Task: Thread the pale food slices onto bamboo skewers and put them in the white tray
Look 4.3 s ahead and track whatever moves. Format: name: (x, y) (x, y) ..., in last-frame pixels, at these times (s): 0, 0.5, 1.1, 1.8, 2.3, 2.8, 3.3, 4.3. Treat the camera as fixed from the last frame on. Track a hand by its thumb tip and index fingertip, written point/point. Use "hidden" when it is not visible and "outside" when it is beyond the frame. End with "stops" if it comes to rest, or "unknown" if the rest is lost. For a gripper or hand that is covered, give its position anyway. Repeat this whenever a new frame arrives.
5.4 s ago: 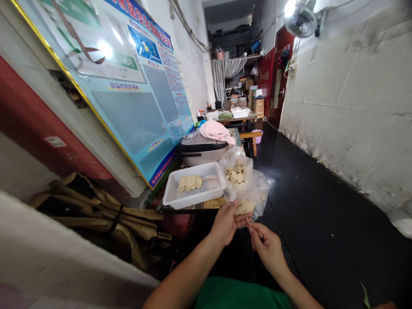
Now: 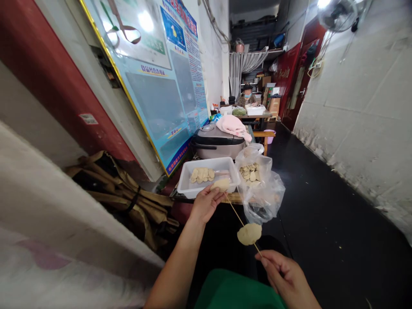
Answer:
bamboo skewer: (246, 230) (248, 229) (248, 227) (242, 224) (244, 223) (247, 223) (249, 223) (252, 218)
large pale food slice: (249, 233) (252, 233) (251, 232) (244, 229) (246, 228) (250, 230) (249, 225) (250, 219)
pale food slice: (221, 185) (225, 183) (228, 186) (228, 185) (231, 186) (233, 187) (239, 190) (249, 201)
left hand: (220, 188)/(218, 185) (222, 185)/(223, 184) (224, 186)/(224, 186) (224, 186)/(223, 186) (228, 186)/(228, 184) (231, 186)/(232, 184) (233, 188)/(234, 186) (245, 195)/(247, 195)
right hand: (260, 257)/(255, 262) (263, 256)/(256, 260) (262, 256)/(254, 258) (253, 250)/(246, 250) (254, 251)/(247, 250) (258, 254)/(250, 253) (258, 248)/(250, 248) (260, 239)/(253, 237)

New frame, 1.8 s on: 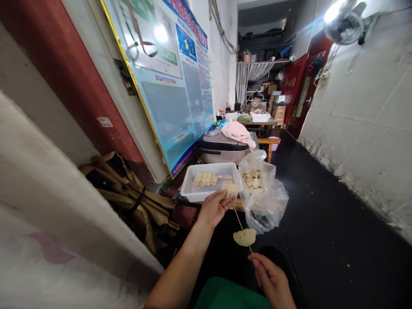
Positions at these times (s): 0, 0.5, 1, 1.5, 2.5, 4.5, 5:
bamboo skewer: (243, 231) (245, 230) (248, 231) (250, 231) (253, 226) hidden hidden
large pale food slice: (245, 237) (247, 236) (251, 238) (250, 233) (251, 226) hidden hidden
pale food slice: (230, 191) (233, 192) (236, 193) (241, 196) (251, 208) hidden hidden
left hand: (226, 191)/(225, 192) (231, 192)/(231, 190) (233, 192)/(234, 189) (235, 194)/(237, 192) (247, 202)/(249, 202) (260, 177)/(256, 178) (265, 172)/(263, 171)
right hand: (254, 260)/(247, 259) (255, 261)/(247, 259) (258, 264)/(250, 262) (259, 258)/(250, 257) (261, 248)/(254, 246) unknown

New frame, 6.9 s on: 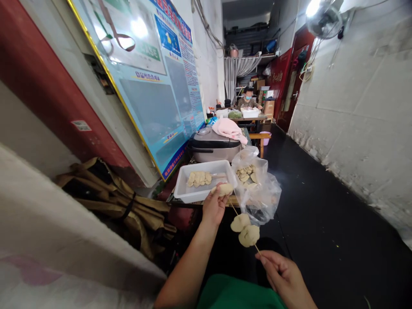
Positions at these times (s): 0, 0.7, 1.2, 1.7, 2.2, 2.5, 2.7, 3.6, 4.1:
left hand: (220, 187)/(220, 182) (224, 190)/(225, 187) (225, 190)/(224, 188) (225, 191)/(221, 192) (225, 193)/(223, 192) (225, 193)/(223, 191) (226, 193)/(224, 191) (228, 194)/(227, 192) (230, 192)/(228, 191)
right hand: (260, 256)/(253, 260) (259, 255)/(253, 258) (257, 252)/(250, 255) (260, 255)/(253, 254) (264, 255)/(256, 253) (262, 260)/(254, 254) (263, 261)/(255, 255) (263, 254)/(255, 251) (266, 253)/(260, 249)

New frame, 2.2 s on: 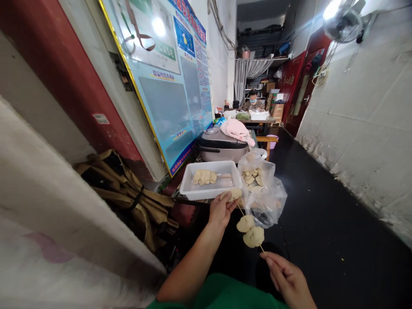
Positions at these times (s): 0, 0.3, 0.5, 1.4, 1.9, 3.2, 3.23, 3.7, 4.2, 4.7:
bamboo skewer: (250, 229) (250, 230) (250, 231) (251, 228) (254, 228) (257, 228) (257, 228) (258, 229) (259, 228) (257, 224)
large pale food slice: (254, 237) (255, 238) (254, 241) (254, 236) (258, 235) (260, 236) (261, 236) (262, 237) (263, 236) (261, 231)
pale food slice: (245, 223) (246, 225) (246, 227) (247, 223) (250, 222) (252, 222) (252, 222) (253, 223) (254, 223) (252, 218)
pale food slice: (234, 194) (235, 194) (235, 194) (237, 194) (237, 194) (240, 193) (241, 194) (241, 194) (242, 194) (245, 194)
left hand: (230, 193)/(229, 192) (231, 193)/(229, 192) (231, 193)/(229, 192) (233, 194)/(232, 192) (235, 193)/(234, 192) (236, 192)/(235, 192) (236, 192)/(235, 192) (237, 192)/(236, 192) (238, 193)/(237, 191) (240, 194)/(239, 192)
right hand: (267, 259)/(258, 256) (265, 263)/(256, 257) (265, 265)/(257, 258) (265, 258)/(257, 254) (269, 257)/(263, 252) (271, 259)/(265, 253) (272, 259)/(265, 253) (274, 260)/(267, 253) (274, 261)/(268, 255) (270, 256)/(263, 249)

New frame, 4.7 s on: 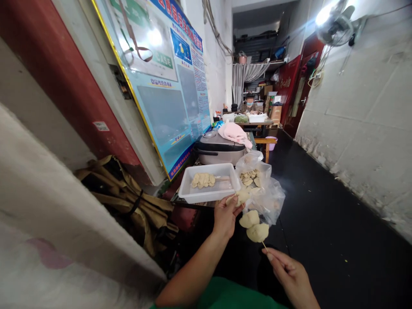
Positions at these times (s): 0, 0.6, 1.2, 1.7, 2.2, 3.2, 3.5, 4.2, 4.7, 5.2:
bamboo skewer: (254, 225) (251, 226) (251, 221) (255, 218) (272, 216) (293, 218) (300, 218) (296, 220) (264, 224) (267, 227)
large pale food slice: (257, 233) (254, 233) (255, 227) (259, 225) (277, 225) (298, 225) (304, 225) (301, 227) (269, 233) (272, 235)
pale food slice: (249, 220) (247, 221) (247, 215) (252, 212) (268, 211) (290, 212) (296, 212) (292, 214) (259, 218) (263, 222)
pale food slice: (241, 196) (240, 199) (243, 203) (250, 201) (263, 199) (286, 201) (293, 201) (289, 201) (254, 207) (258, 211)
small pale food slice: hidden hidden hidden hidden hidden hidden hidden (257, 179) (239, 188) (246, 187)
left hand: (236, 196)/(236, 194) (236, 195)/(236, 194) (243, 199)/(244, 197) (247, 201)/(249, 199) (247, 199)/(249, 197) unknown
right hand: (267, 257)/(261, 251) (264, 255)/(257, 252) (263, 247)/(257, 243) (268, 245)/(261, 241) (287, 247)/(279, 242) unknown

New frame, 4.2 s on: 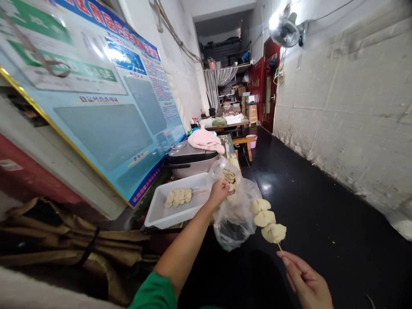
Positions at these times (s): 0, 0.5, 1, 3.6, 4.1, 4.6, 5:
bamboo skewer: (269, 226) (235, 240) (239, 242) hidden (245, 234) (260, 230) (258, 232)
large pale food slice: (274, 233) (240, 249) (245, 251) hidden (251, 242) (265, 238) (263, 239)
pale food slice: (265, 219) (229, 234) (234, 237) hidden (240, 227) (255, 223) (253, 225)
pale food slice: (260, 206) (223, 221) (228, 225) hidden (235, 215) (249, 211) (247, 211)
small pale food slice: (230, 186) (207, 202) (214, 199) hidden hidden hidden hidden
left hand: (231, 186)/(231, 186) (207, 202)/(208, 198) (213, 199)/(214, 197) (226, 188)/(225, 188) (220, 185)/(221, 183) (233, 185)/(231, 185) (228, 187)/(229, 184)
right hand: (283, 258)/(276, 253) (252, 278)/(246, 273) (256, 280)/(250, 275) unknown

